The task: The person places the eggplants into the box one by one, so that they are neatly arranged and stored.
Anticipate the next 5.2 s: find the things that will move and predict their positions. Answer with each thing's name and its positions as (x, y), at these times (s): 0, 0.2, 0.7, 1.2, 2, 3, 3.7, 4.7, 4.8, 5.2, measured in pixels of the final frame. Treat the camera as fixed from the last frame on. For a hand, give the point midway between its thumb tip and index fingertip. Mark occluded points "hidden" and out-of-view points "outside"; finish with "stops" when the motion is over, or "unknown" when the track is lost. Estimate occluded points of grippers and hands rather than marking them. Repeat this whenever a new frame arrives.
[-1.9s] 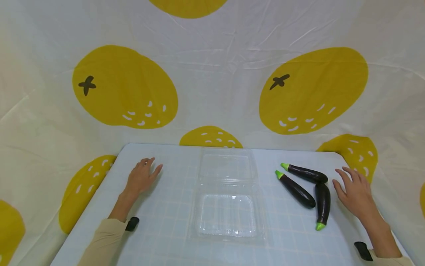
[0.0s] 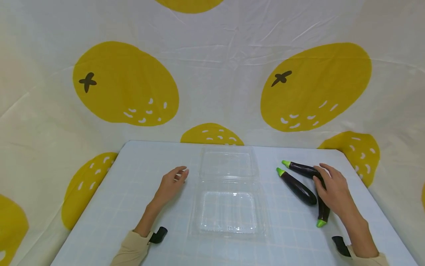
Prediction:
dark purple eggplant with green stem: (297, 187) (297, 187) (297, 187) (297, 187) (295, 186) (295, 184) (286, 179) (263, 179) (259, 180) (250, 184)
left hand: (186, 171) (189, 174) (197, 181) (200, 184) (199, 181) stops
right hand: (318, 174) (314, 175) (303, 179) (296, 183) (293, 186) (293, 184) (285, 180) (260, 181) (257, 182) (247, 185)

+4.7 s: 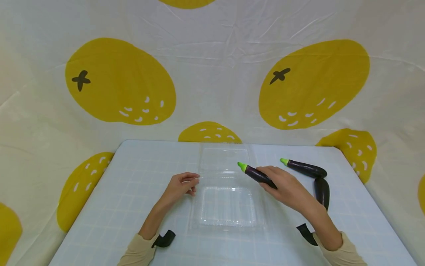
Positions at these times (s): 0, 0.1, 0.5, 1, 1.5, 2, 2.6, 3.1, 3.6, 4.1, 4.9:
dark purple eggplant with green stem: (262, 178) (258, 179) (249, 183) (238, 191) (231, 201) (228, 211) (227, 216) stops
right hand: (259, 179) (256, 181) (246, 184) (234, 193) (228, 203) (225, 213) (224, 218) (224, 221) (228, 215) (239, 207) (255, 196)

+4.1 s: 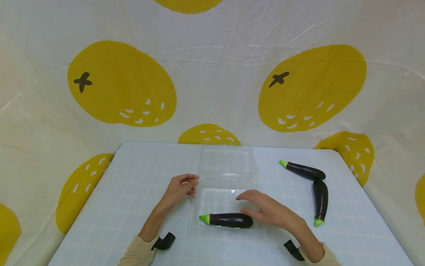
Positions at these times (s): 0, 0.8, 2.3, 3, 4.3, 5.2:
right hand: (239, 208) (254, 198) (297, 193) (314, 194) (323, 205) (318, 206)

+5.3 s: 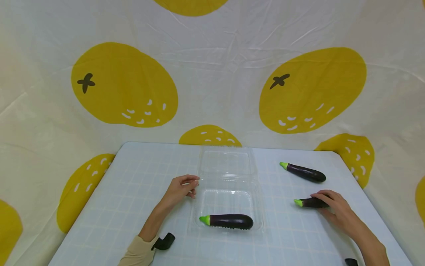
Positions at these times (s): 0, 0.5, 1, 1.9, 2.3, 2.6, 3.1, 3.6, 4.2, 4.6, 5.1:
dark purple eggplant with green stem: (316, 202) (314, 198) (312, 196) (299, 193) (294, 192) (287, 191) (274, 187) (259, 187) (241, 192) (232, 197) (227, 202)
right hand: (318, 207) (314, 201) (311, 199) (298, 196) (293, 196) (287, 195) (274, 191) (259, 192) (241, 197) (233, 203) (227, 208)

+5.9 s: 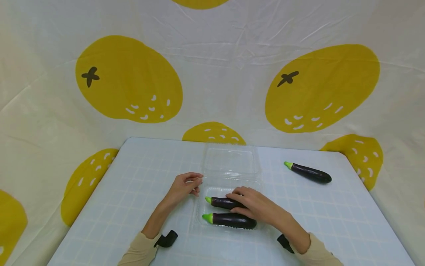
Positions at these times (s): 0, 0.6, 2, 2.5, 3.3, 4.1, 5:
right hand: (228, 208) (228, 208) (251, 194) (265, 186) (282, 177) (298, 175) (308, 175)

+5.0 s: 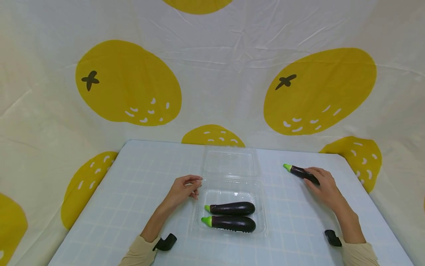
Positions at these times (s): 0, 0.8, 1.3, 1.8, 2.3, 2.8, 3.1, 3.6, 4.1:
dark purple eggplant with green stem: (307, 175) (306, 175) (306, 176) (306, 177) (304, 177) (301, 176) (298, 175) (292, 174) (281, 174)
right hand: (307, 177) (311, 177) (309, 178) (309, 179) (307, 180) (303, 179) (300, 179) (295, 178) (284, 179)

